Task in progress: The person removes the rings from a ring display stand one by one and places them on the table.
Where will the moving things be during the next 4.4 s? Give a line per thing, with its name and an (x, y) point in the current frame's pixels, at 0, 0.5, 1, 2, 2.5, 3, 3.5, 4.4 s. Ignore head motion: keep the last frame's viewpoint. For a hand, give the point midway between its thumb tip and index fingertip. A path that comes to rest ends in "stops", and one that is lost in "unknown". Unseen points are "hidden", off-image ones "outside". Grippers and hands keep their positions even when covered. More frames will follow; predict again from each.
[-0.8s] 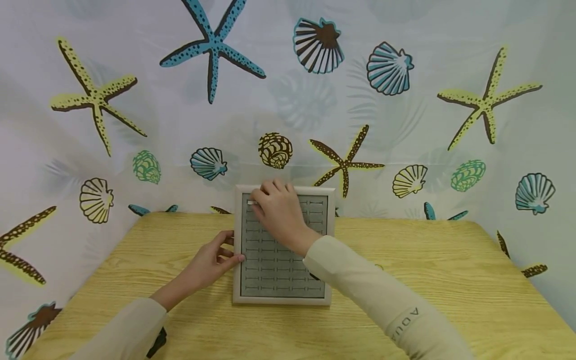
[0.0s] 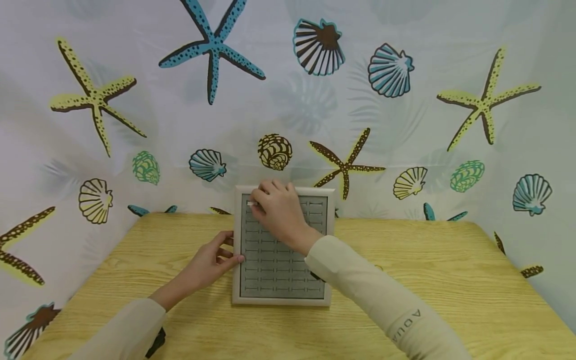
white ring: (251, 203) (251, 203) (253, 203) (316, 224) (355, 250) (375, 280) (382, 295) (383, 293)
right hand: (241, 200) (242, 200) (244, 202) (301, 220) (334, 244) (351, 271) (357, 286) (359, 287)

